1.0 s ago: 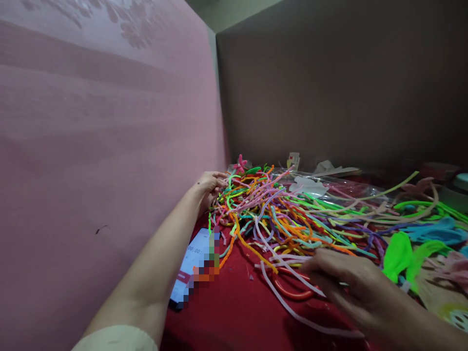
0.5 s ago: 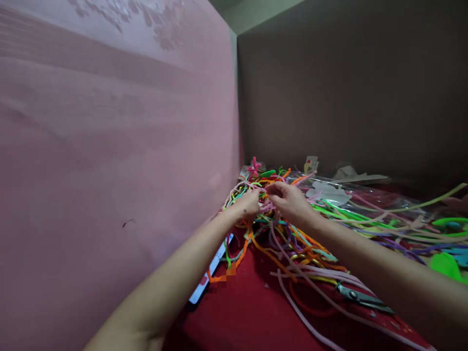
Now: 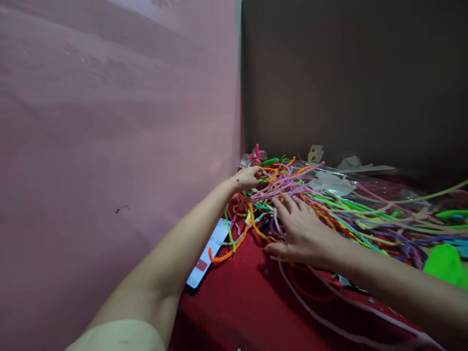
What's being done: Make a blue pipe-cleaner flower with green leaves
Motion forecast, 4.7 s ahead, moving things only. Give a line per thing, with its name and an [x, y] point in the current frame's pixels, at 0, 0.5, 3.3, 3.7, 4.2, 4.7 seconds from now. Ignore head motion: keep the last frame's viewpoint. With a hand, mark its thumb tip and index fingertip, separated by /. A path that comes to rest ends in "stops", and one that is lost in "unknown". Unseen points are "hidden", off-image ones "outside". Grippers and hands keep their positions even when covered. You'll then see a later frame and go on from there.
tangled pile of multicolored pipe cleaners: [292, 203] [285, 199] [299, 194] stops
bunch of long pale pink pipe cleaners: [344, 304] [344, 304] [335, 294] [345, 302] [328, 265] [336, 307]
right hand: [270, 241]/[271, 199] [300, 208]/[293, 209] [363, 315]/[345, 280] [375, 306]/[361, 311] [358, 269]/[345, 268] [333, 333]/[335, 270]

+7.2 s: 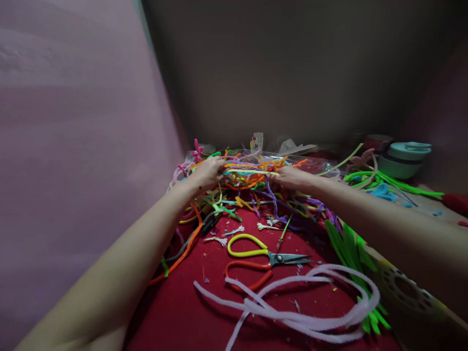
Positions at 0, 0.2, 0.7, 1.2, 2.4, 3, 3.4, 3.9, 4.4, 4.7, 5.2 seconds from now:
tangled pile of multicolored pipe cleaners: [243, 183] [242, 181] [244, 179] [244, 177] [235, 190] [240, 188] [231, 188] [239, 189] [236, 194] stops
short lavender pipe cleaner: hidden hidden hidden hidden [235, 167] [229, 155] [236, 186] [227, 237] stops
left hand: [227, 175]/[229, 173] [227, 174]/[226, 173] [225, 169]/[225, 171] [230, 166]/[227, 167] [234, 180]/[233, 185] [233, 174]/[235, 175] [243, 205]/[249, 191] [235, 170]/[240, 158] [232, 204]/[237, 200] stops
right hand: [264, 176]/[271, 186] [266, 176]/[271, 187] [267, 182]/[270, 187] [276, 184]/[271, 183] [268, 218]/[271, 223] [271, 224]/[258, 213] [255, 195]/[260, 170] [257, 212]/[249, 202] [254, 210]/[247, 204] [257, 191]/[259, 176] [260, 211]/[258, 211]

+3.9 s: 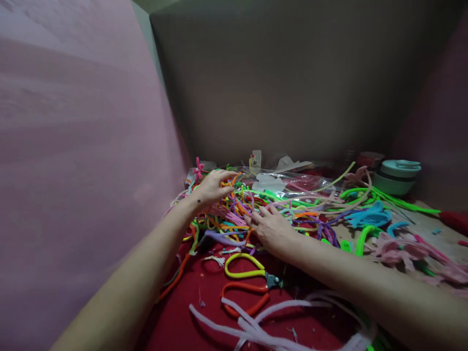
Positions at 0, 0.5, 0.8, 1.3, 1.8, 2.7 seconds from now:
tangled pile of multicolored pipe cleaners: [238, 207] [235, 211] [235, 211] [235, 211] [236, 215] [240, 218]
left hand: [234, 188]/[239, 176] [231, 222]/[236, 217] [228, 224]/[237, 215] [230, 224]/[238, 214] [251, 209]/[258, 204] [245, 203]/[254, 199]
right hand: [255, 230]/[247, 219] [252, 228]/[246, 222] [255, 208]/[257, 193] [258, 229]/[257, 229] [260, 231]/[256, 225] [228, 284]/[232, 295]

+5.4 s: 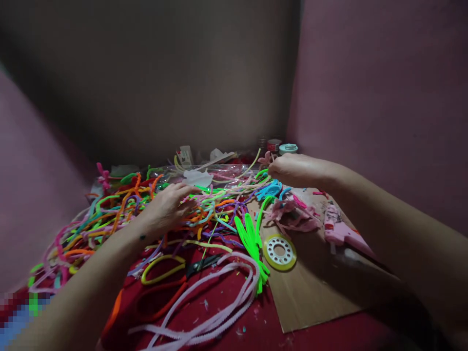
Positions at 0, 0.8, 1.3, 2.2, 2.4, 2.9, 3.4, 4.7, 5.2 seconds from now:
bunch of long pale pink pipe cleaners: [208, 307] [208, 307] [208, 307] [208, 307] [208, 307] [208, 307] [208, 307] [201, 286] [194, 289]
left hand: [199, 200]/[202, 194] [144, 208]/[151, 206] [138, 215]/[145, 216] [159, 220]/[161, 222] [161, 222]/[161, 223] [159, 225]/[164, 224] [99, 212]/[114, 202] [39, 347]/[64, 336] outside
right hand: [275, 174]/[280, 182] [239, 215]/[233, 218] [247, 219]/[241, 216] [229, 258]/[216, 256] [230, 262]/[216, 260] [235, 262]/[220, 257] [230, 264]/[217, 260] [202, 290]/[200, 302] [188, 295]/[187, 302]

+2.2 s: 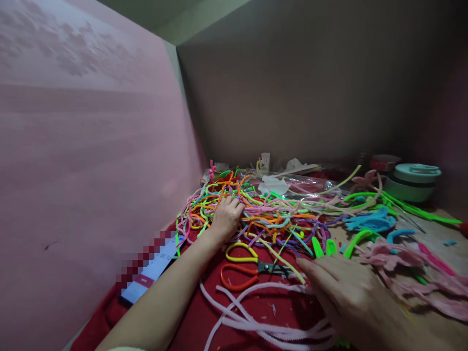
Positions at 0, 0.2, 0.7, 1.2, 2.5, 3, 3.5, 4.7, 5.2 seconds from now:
bunch of long pale pink pipe cleaners: [260, 320] [260, 320] [260, 320] [260, 320] [261, 282] [256, 281] [245, 259] [254, 266] [255, 265]
left hand: [242, 210]/[242, 212] [242, 212]/[242, 212] [241, 214]/[244, 214] [214, 192]/[221, 188] [196, 261]/[203, 262] [218, 310]/[230, 312] [225, 264]/[236, 261] [262, 205]/[261, 209] [255, 199]/[255, 204]
right hand: [311, 274]/[295, 265] [312, 279]/[294, 268] [318, 283]/[300, 268] [310, 281]/[296, 269] [273, 287]/[269, 297] [266, 284]/[261, 289] [260, 274]/[256, 269] [261, 288]/[261, 285] [262, 285]/[258, 282]

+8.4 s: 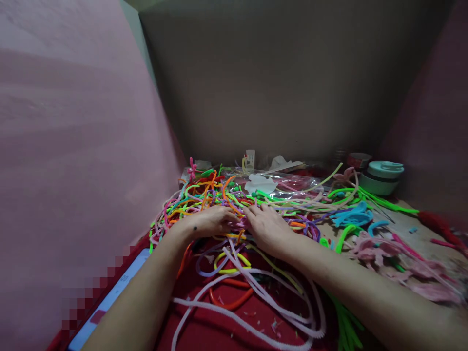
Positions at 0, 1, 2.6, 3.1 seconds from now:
left hand: [236, 228]/[241, 230] [213, 197]/[215, 192] [179, 182]/[177, 177] [176, 186]/[173, 182]
right hand: [250, 226]/[242, 214] [252, 257]/[246, 246] stops

